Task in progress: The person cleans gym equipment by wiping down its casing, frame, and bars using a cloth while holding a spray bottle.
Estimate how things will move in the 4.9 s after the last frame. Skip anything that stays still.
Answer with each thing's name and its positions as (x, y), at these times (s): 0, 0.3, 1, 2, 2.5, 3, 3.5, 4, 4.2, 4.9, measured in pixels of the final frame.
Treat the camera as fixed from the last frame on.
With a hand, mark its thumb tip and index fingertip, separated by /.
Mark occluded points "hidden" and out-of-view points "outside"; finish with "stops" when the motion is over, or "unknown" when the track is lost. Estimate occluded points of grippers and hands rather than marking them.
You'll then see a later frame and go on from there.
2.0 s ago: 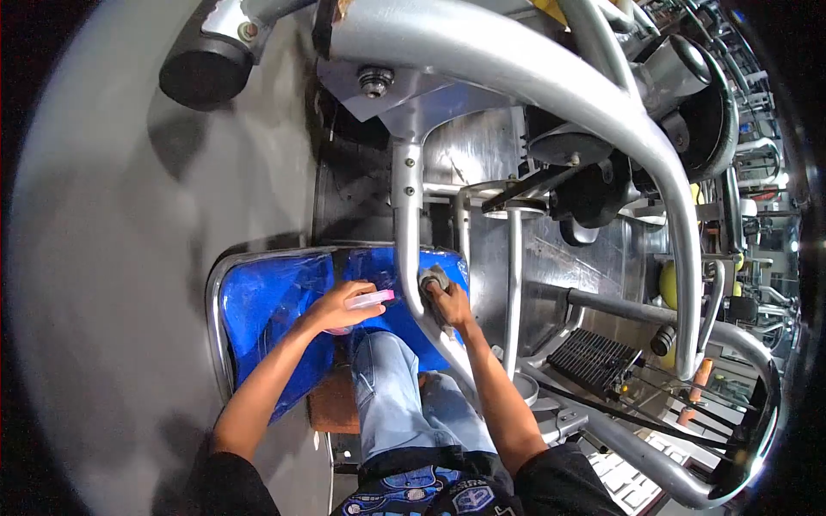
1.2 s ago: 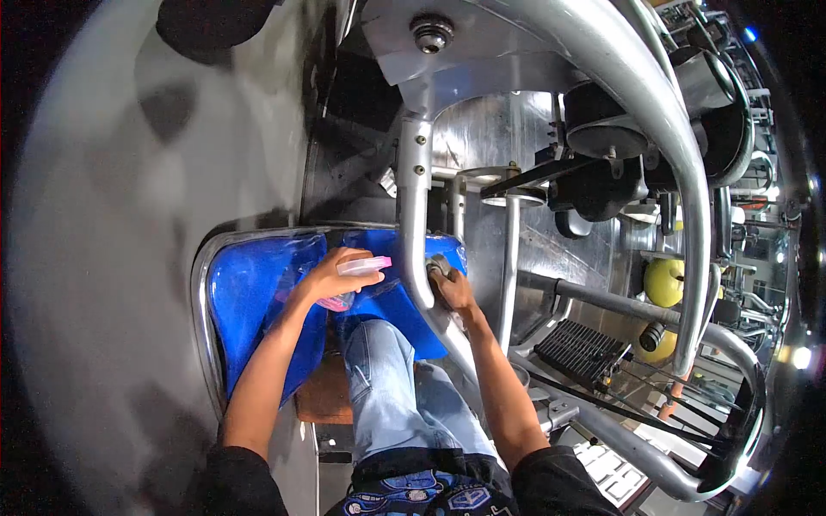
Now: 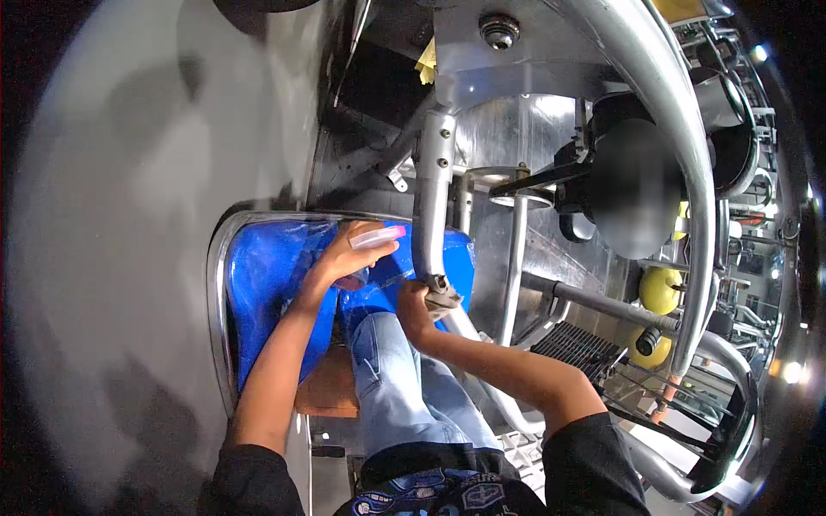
clear spray bottle with pink nozzle: (368, 245) (370, 254) (352, 239) (366, 251) (372, 253) (390, 261) (407, 247) (402, 247) (380, 252) (358, 231)
gray cleaning cloth: (441, 298) (481, 304) (441, 255) (441, 256) (450, 246) (451, 247) (450, 235) (451, 244) (442, 205) (440, 222)
left hand: (398, 246)/(389, 249) (400, 256)/(394, 258) (385, 225)/(382, 224) (398, 252)/(391, 253) (399, 259)/(388, 258) (416, 264)/(397, 262) (429, 247)/(412, 246) (427, 247)/(410, 243) (396, 246)/(384, 240) (385, 225)/(380, 226)
right hand: (418, 301)/(418, 285) (437, 304)/(442, 294) (405, 278)/(407, 268) (444, 276)/(445, 252) (445, 244)/(444, 245) (443, 247)/(442, 247) (445, 230)/(438, 229) (443, 259)/(449, 242) (436, 227)/(450, 198) (398, 233)/(402, 232)

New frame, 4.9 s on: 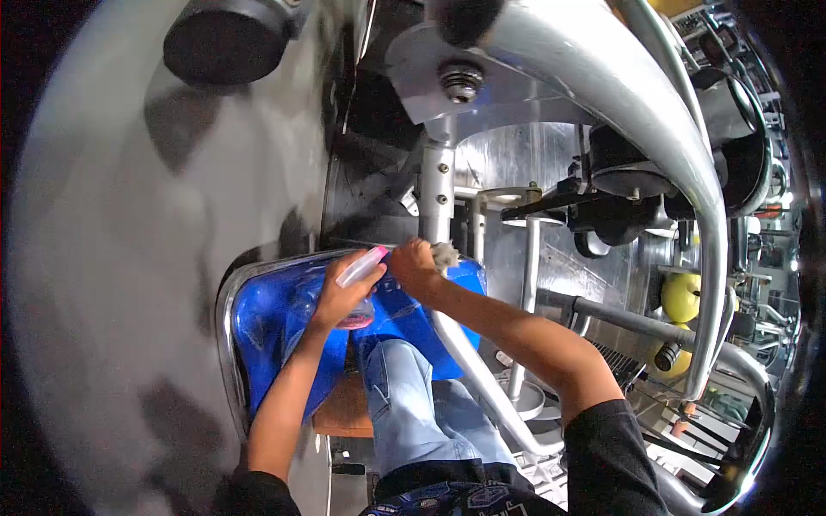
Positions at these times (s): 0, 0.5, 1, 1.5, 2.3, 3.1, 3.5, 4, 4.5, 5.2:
clear spray bottle with pink nozzle: (359, 275) (349, 264) (379, 282) (410, 271) (417, 271) (416, 267) (416, 264) (416, 265) (413, 270) (408, 275)
gray cleaning cloth: (444, 257) (443, 251) (445, 240) (465, 266) (458, 267) (457, 238) (455, 240) (437, 238) (480, 221) (468, 232)
left hand: (384, 268)/(380, 268) (374, 253)/(372, 256) (403, 282)/(393, 283) (434, 268)/(421, 270) (436, 250)/(415, 262) (421, 251)/(414, 254) (423, 251)/(416, 256) (421, 252)/(412, 255) (419, 256)/(406, 250) (411, 262)/(402, 259)
right hand: (403, 269)/(407, 267) (404, 261)/(406, 258) (451, 256)/(454, 233) (465, 252)/(465, 244) (455, 259)/(456, 260) (456, 232)/(451, 226) (451, 250)/(454, 237) (446, 261)/(444, 240) (432, 246)/(425, 225) (405, 231)/(406, 229)

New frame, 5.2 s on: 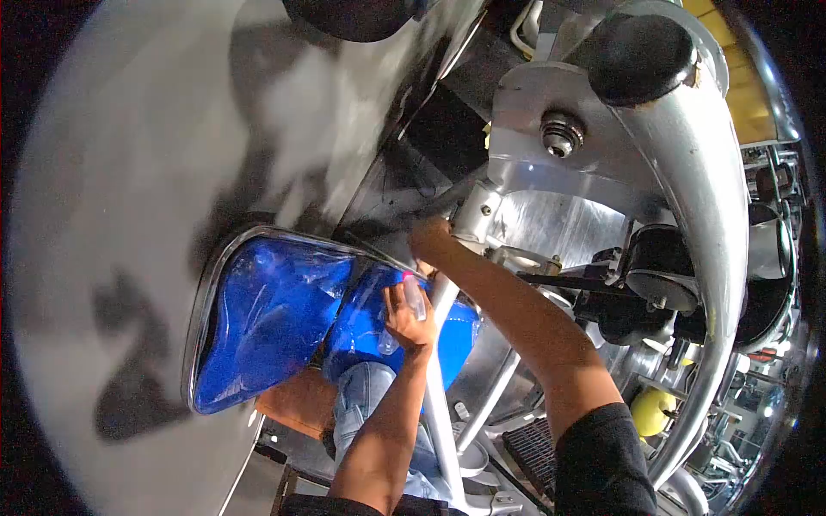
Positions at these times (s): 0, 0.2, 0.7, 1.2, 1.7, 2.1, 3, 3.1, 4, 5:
clear spray bottle with pink nozzle: (412, 299) (411, 299) (416, 297) (420, 296) (451, 256) (446, 263) (440, 271) stops
gray cleaning cloth: (486, 281) (481, 283) (469, 288) (460, 331) (468, 352) (484, 330) (501, 223) (507, 217) (477, 245) (475, 227)
left hand: (420, 288)/(412, 281) (420, 288)/(412, 281) (429, 289)/(420, 280) (432, 286)/(424, 284) (482, 251)/(458, 248) (470, 259)/(449, 249) (450, 257)/(443, 257) (449, 259)/(445, 257) (445, 261)/(434, 254) (444, 259)/(438, 255)
right hand: (423, 255)/(425, 254) (429, 263)/(430, 252) (456, 307)/(473, 287) (459, 315)/(458, 307) (479, 343)/(474, 333) (494, 320)/(493, 309) (495, 219)/(502, 216) (500, 207)/(509, 205) (481, 230)/(474, 229) (470, 236)/(483, 222)

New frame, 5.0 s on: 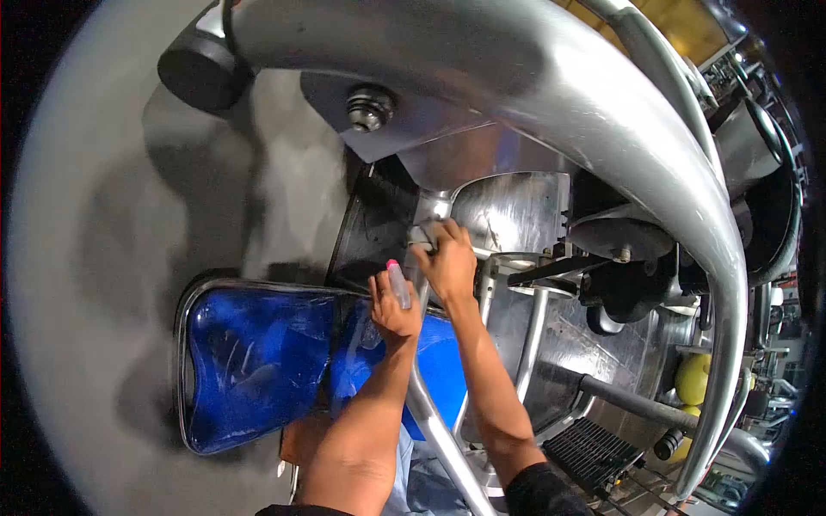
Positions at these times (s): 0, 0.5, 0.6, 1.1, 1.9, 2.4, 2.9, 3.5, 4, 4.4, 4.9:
clear spray bottle with pink nozzle: (398, 286) (398, 287) (397, 291) (396, 290) (401, 291) (399, 290) (399, 290) (398, 290) (395, 288) (394, 303) (579, 336)
gray cleaning cloth: (422, 239) (413, 248) (399, 241) (430, 223) (440, 210) (442, 209) (414, 228) (422, 227) (443, 266) (499, 391) (627, 357)
left hand: (403, 278)/(396, 276) (403, 281)/(395, 276) (404, 279)/(393, 275) (408, 281)/(387, 275) (413, 284)/(395, 275) (411, 283)/(393, 275) (411, 283)/(390, 277) (409, 283)/(391, 272) (409, 282)/(393, 278) (410, 289)/(398, 286) (624, 318)/(588, 326)
right hand: (420, 249)/(429, 231) (413, 254)/(416, 236) (411, 266)/(411, 247) (394, 261)/(392, 248) (396, 231)/(400, 229) (407, 214)/(411, 211) (423, 239)/(423, 225) (425, 239)/(429, 221) (439, 275)/(446, 258) (522, 382)/(518, 367) (617, 358)/(643, 336)

